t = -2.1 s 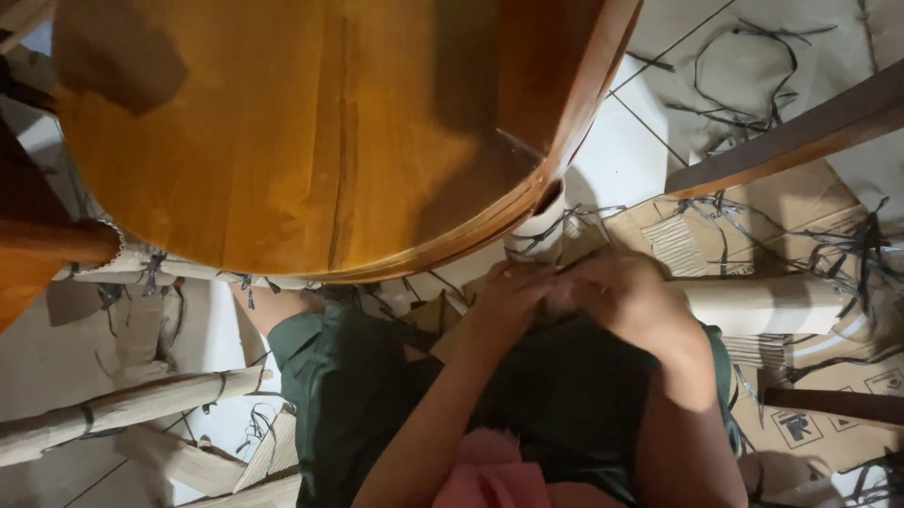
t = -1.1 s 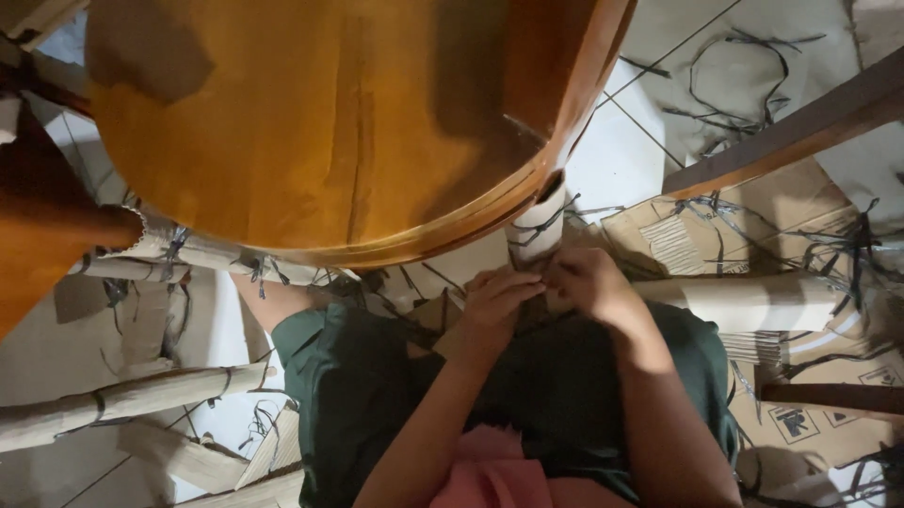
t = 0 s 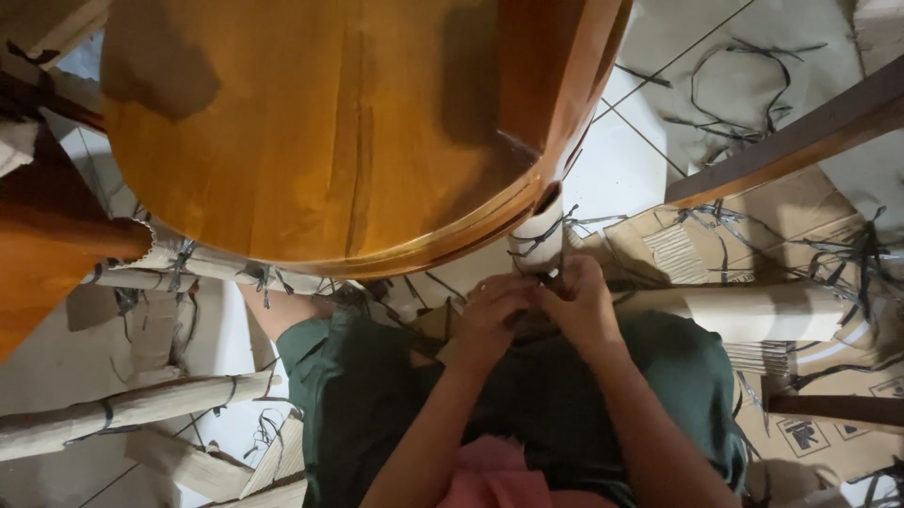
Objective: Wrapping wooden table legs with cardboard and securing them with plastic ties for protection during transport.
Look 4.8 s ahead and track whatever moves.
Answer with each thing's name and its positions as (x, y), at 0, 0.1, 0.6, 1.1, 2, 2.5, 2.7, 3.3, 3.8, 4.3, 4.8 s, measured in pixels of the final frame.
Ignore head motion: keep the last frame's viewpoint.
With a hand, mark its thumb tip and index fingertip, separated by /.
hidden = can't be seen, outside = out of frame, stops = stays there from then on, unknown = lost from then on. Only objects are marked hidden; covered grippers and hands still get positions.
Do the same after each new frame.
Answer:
black plastic tie: (545, 277) (547, 276) (532, 286) (517, 277) (529, 267) (537, 278) (535, 275) (528, 271) (524, 263) (515, 258) (517, 260)
left hand: (537, 305)/(534, 304) (538, 306)/(533, 303) (506, 290)/(503, 281) (507, 285)/(492, 267) (505, 259)/(518, 284) (526, 267)/(525, 266) (521, 270)/(528, 266) (519, 284)/(529, 278) (517, 270)/(518, 265) (521, 265)/(512, 255) (524, 275)/(481, 234)
right hand: (530, 289)/(561, 267) (543, 280)/(569, 264) (572, 281)/(564, 289) (545, 305)/(539, 302) (560, 268)/(555, 283) (543, 305)/(550, 309) (529, 306)/(535, 312) (535, 285)/(521, 276) (544, 277)/(529, 269) stops

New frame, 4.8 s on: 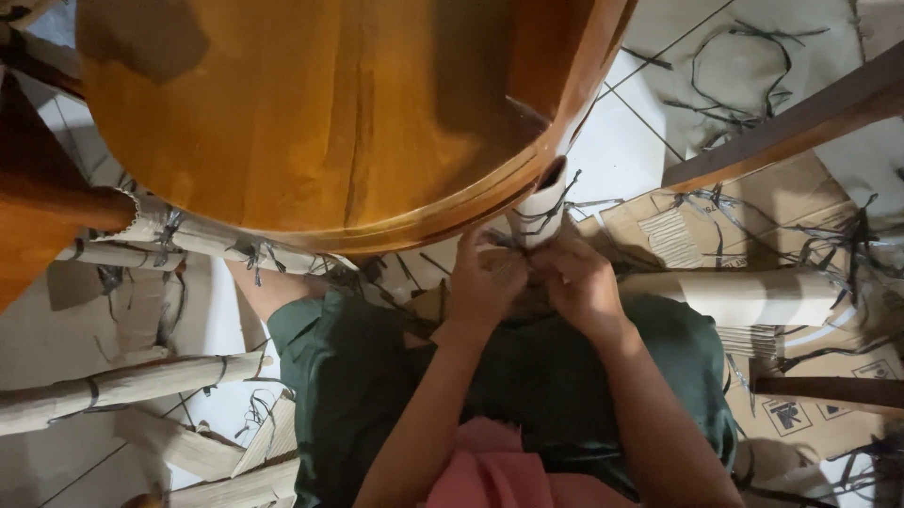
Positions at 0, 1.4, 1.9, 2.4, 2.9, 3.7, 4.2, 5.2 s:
black plastic tie: (517, 246) (536, 251) stops
black plastic tie: hidden hidden hidden hidden hidden (582, 220) (610, 184) (519, 288)
left hand: (524, 261)/(481, 219) (485, 298)/(481, 292) (520, 316)/(513, 293) (516, 314)/(517, 309) (494, 276)/(496, 272) (508, 263)/(510, 264) (475, 259)/(482, 255) (483, 308)/(476, 303)
right hand: (539, 262)/(525, 256) (572, 274)/(573, 267) (585, 255)/(591, 251) (582, 257)/(583, 249) (568, 260)/(571, 253) (593, 230)/(594, 224) (631, 201)/(630, 195) (566, 271)/(579, 258)

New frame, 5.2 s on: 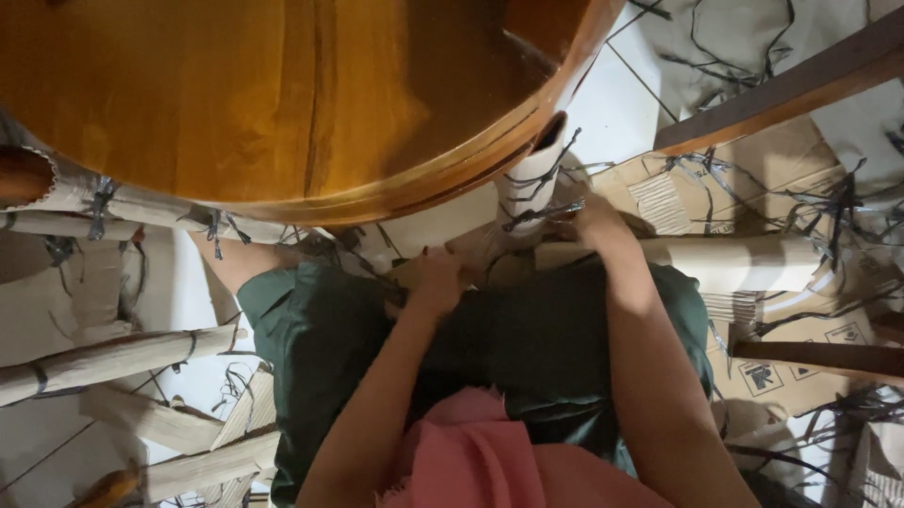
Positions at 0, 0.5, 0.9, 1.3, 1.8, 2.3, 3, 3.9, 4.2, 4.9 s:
black plastic tie: (506, 254) (540, 250) (532, 257) (526, 243) (501, 239) (468, 228) (464, 233) (483, 248) (478, 248) (496, 228)
left hand: (468, 275)/(460, 270) (521, 260)/(525, 258) (530, 254)/(542, 255) (517, 246)/(526, 244) (484, 246)/(495, 241) (450, 227)/(462, 221) (461, 242)/(463, 226) (472, 248)/(476, 247) (463, 247)/(472, 242) (455, 249)/(470, 236)
right hand: (554, 236)/(567, 222) (547, 258)/(552, 264) (539, 263)/(537, 265) (525, 243)/(537, 224) (503, 235)/(509, 227) (457, 224)/(482, 226) (477, 239)/(473, 232) (488, 247)/(476, 245) (498, 243)/(485, 243) (511, 205)/(517, 208)

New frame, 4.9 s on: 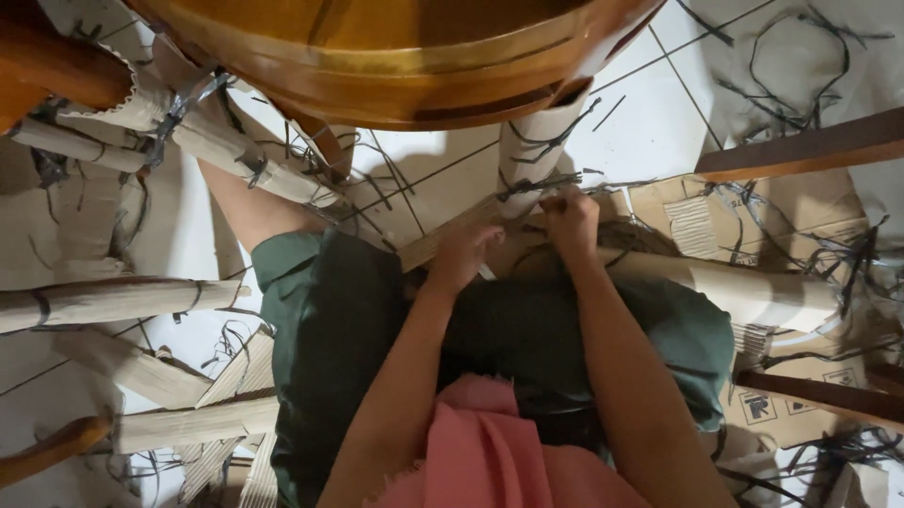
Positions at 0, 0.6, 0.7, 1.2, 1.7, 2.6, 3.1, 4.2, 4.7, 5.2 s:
left hand: (489, 238)/(505, 227) (526, 251)/(532, 239) (529, 252)/(532, 234) (530, 231)/(529, 240) (537, 234)/(538, 246) (530, 222)/(522, 225) (525, 224)/(523, 220) (535, 225)/(526, 222) (534, 231)/(523, 225) (530, 240)/(521, 227)
right hand: (546, 202)/(551, 206) (551, 208)/(558, 210) (552, 211)/(554, 212) (550, 231)/(545, 229) (533, 218)/(534, 229) (548, 230)/(527, 220) (545, 224)/(540, 217) (538, 224)/(538, 214) (536, 225)/(528, 220) (527, 225)/(531, 221)

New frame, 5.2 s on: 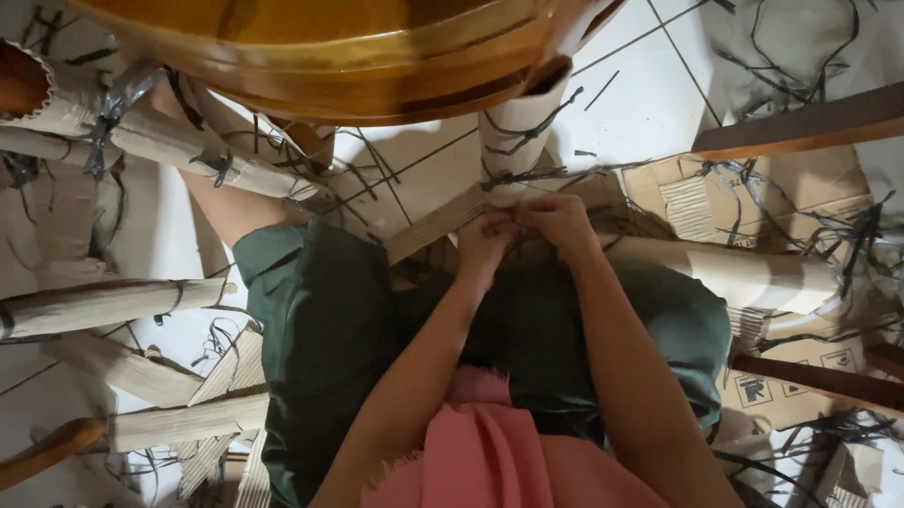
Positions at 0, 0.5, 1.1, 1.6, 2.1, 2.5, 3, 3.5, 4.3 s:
left hand: (519, 228)/(510, 215) (512, 226)/(505, 216) (516, 220)/(509, 211) (516, 219)/(510, 207) (512, 225)/(501, 213) (507, 228)/(491, 210) (509, 230)/(494, 215) (503, 233)/(491, 218) (490, 230)/(493, 226)
right hand: (515, 214)/(519, 209) (520, 213)/(519, 207) (524, 217)/(518, 211) (519, 212)/(521, 204) (526, 206)/(532, 193) (526, 210)/(528, 202) (513, 217)/(512, 215) (523, 206)/(528, 200) (540, 192)/(542, 194)

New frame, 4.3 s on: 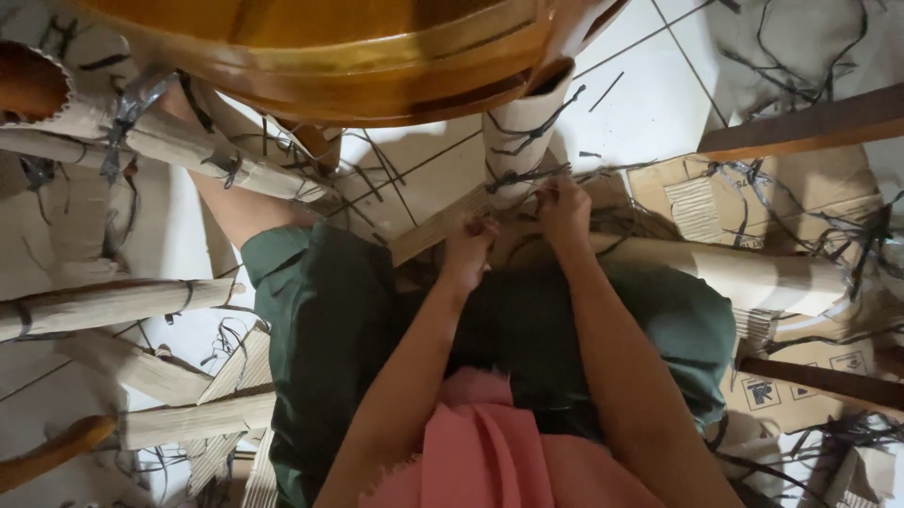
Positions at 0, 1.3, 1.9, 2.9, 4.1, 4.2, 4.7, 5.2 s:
black plastic tie: (516, 213) (544, 214) (571, 219) (533, 215) hidden hidden hidden hidden
black-handled scissors: hidden hidden hidden (490, 262) (465, 231) (470, 233) (600, 234) hidden
left hand: (494, 229)/(497, 226) (519, 257)/(519, 249) (503, 248)/(497, 239) (476, 236)/(433, 216) (417, 199)/(385, 196) (423, 204)/(393, 199) (478, 228)/(476, 223) (510, 217)/(502, 239)
right hand: (544, 191)/(546, 193) (565, 199)/(571, 189) (611, 190)/(608, 187) (561, 223)/(564, 219) (490, 268)/(498, 247) (491, 269)/(500, 249) (629, 262)/(628, 241) (597, 258)/(609, 251)

